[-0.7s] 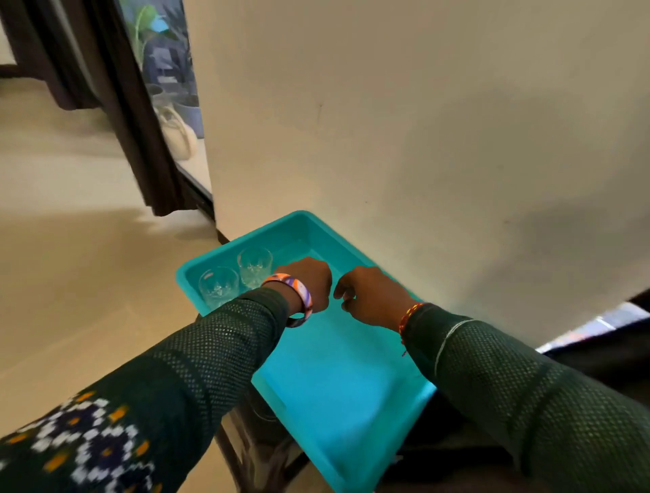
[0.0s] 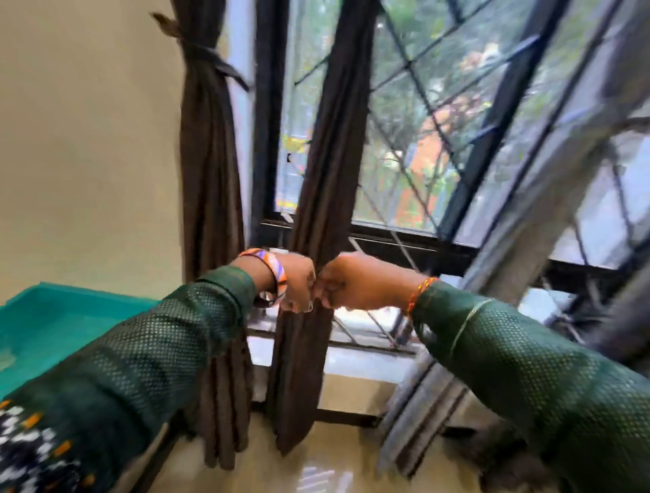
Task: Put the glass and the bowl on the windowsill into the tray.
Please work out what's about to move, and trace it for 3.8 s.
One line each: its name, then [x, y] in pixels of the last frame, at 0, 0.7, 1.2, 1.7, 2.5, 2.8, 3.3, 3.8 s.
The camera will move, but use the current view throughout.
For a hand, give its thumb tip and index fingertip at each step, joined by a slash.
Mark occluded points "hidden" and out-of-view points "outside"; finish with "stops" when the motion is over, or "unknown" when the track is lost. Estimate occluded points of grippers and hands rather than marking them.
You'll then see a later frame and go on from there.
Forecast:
small white bowl: hidden hidden [487, 364] [466, 376] [542, 388] [511, 403] [233, 397] [57, 371]
left hand: [306, 301]/[302, 307] [571, 390]/[567, 392] [486, 384]/[479, 387] [461, 380]/[454, 381] [522, 386]/[519, 379] [490, 409]/[484, 395] [215, 404]/[218, 393] [8, 349]/[34, 372]
right hand: [328, 295]/[323, 299] [605, 417]/[598, 416] [510, 402]/[510, 397] [478, 385]/[474, 383] [567, 398]/[557, 394] [544, 418]/[538, 418] [263, 387]/[252, 384] [87, 335]/[75, 357]

